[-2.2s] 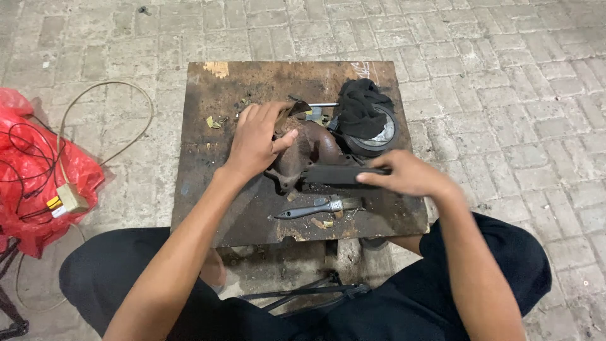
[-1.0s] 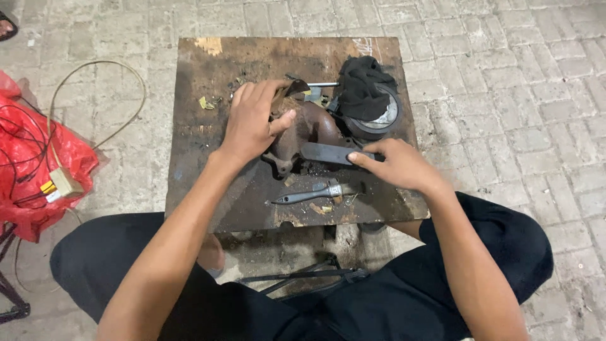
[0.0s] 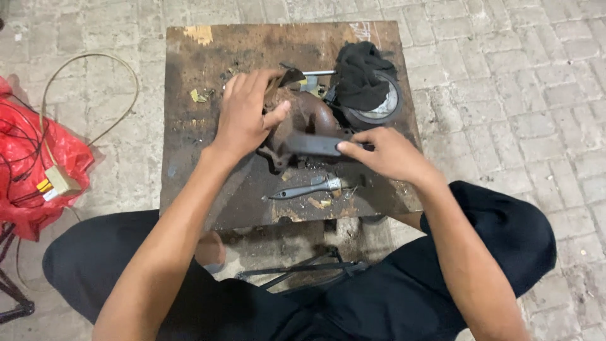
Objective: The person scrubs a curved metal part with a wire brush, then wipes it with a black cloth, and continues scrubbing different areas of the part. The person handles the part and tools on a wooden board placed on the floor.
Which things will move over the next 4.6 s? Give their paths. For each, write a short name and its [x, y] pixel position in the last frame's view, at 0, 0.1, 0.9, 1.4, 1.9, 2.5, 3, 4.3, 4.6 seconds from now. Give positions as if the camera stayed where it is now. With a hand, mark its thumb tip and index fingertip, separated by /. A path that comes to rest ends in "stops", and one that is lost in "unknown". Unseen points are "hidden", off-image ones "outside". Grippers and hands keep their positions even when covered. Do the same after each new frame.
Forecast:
dark-handled wire brush: [329, 146] [339, 146] [332, 145] [344, 144] [346, 146] [344, 148] [330, 143] [337, 142] [330, 144]
right hand: [333, 147]/[346, 158] [349, 142]/[361, 151] [340, 146]/[353, 155] [352, 140]/[364, 154] [359, 143]/[367, 156] [355, 144]/[365, 157] [337, 144]/[353, 147] [343, 143]/[355, 151] [336, 158]/[355, 163]

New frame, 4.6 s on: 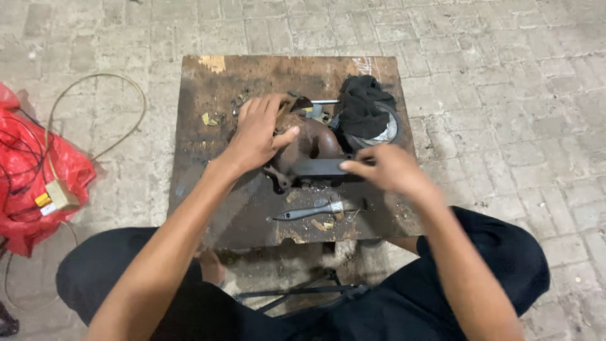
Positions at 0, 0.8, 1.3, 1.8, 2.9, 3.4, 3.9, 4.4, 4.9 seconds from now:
dark-handled wire brush: [333, 168] [356, 165] [334, 169] [329, 166] [368, 165] [374, 161] [361, 163] [345, 162] [342, 162]
right hand: [339, 181]/[356, 186] [363, 169]/[374, 176] [339, 182]/[353, 183] [338, 170]/[352, 178] [372, 161]/[381, 169] [379, 159]/[388, 167] [368, 160]/[375, 164] [353, 162]/[362, 165] [350, 167]/[362, 174]

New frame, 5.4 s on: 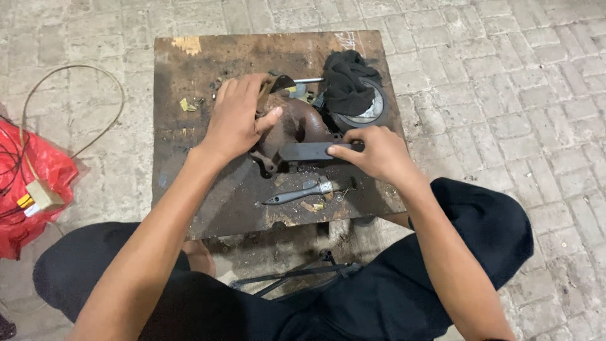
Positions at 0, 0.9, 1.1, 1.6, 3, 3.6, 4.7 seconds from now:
dark-handled wire brush: [319, 151] [305, 152] [355, 144] [341, 146] [381, 102] [340, 155] [313, 159]
right hand: [329, 153]/[343, 156] [316, 152]/[330, 157] [360, 139]/[370, 145] [349, 146]/[359, 152] [395, 106]/[391, 117] [345, 126]/[361, 146] [329, 130]/[333, 140]

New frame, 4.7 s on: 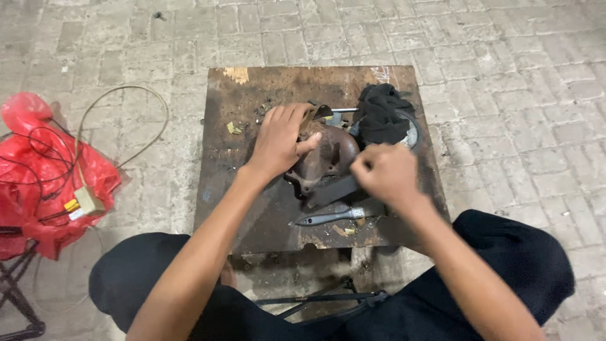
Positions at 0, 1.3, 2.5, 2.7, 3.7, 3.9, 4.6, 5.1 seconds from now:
dark-handled wire brush: [343, 187] [369, 138] [381, 138] [381, 149] [430, 101] [461, 123] [387, 95] [391, 145]
black cloth: [383, 113] [383, 113] [383, 113] [383, 113] [383, 113] [383, 113] [371, 68] [357, 99]
right hand: [360, 160]/[363, 170] [369, 131]/[381, 132] [378, 113]/[385, 112] [376, 124]/[386, 128] [454, 67]/[442, 84] [457, 97]/[451, 101] [388, 69]/[387, 63] [387, 115]/[378, 119]

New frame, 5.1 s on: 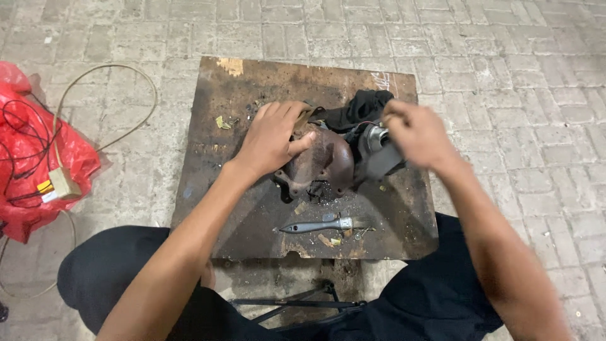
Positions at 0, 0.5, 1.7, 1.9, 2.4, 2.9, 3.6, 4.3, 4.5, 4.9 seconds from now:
dark-handled wire brush: [389, 156] [347, 172] [350, 180] [355, 176] [368, 145] [364, 169] [367, 150] [353, 171] [364, 166] [367, 160]
right hand: [388, 126]/[379, 129] [342, 142]/[352, 147] [348, 151]/[352, 153] [355, 148]/[356, 149] [376, 114]/[380, 115] [368, 140]/[377, 144] [373, 120]/[383, 125] [355, 143]/[354, 141] [364, 136]/[367, 131] [374, 129]/[384, 135]

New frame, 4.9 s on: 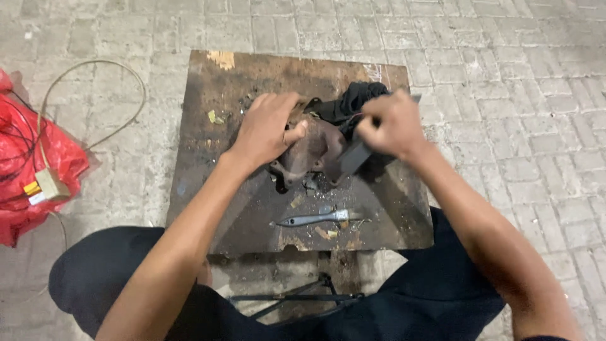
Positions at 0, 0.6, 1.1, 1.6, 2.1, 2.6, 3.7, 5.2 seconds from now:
dark-handled wire brush: [359, 152] [338, 178] [342, 174] [337, 181] [364, 167] [371, 164] [317, 192] [363, 182]
right hand: [365, 122]/[375, 127] [346, 152]/[355, 157] [353, 150]/[359, 155] [354, 155]/[358, 159] [381, 142]/[382, 149] [390, 140]/[390, 147] [334, 165]/[336, 169] [372, 183]/[385, 181]

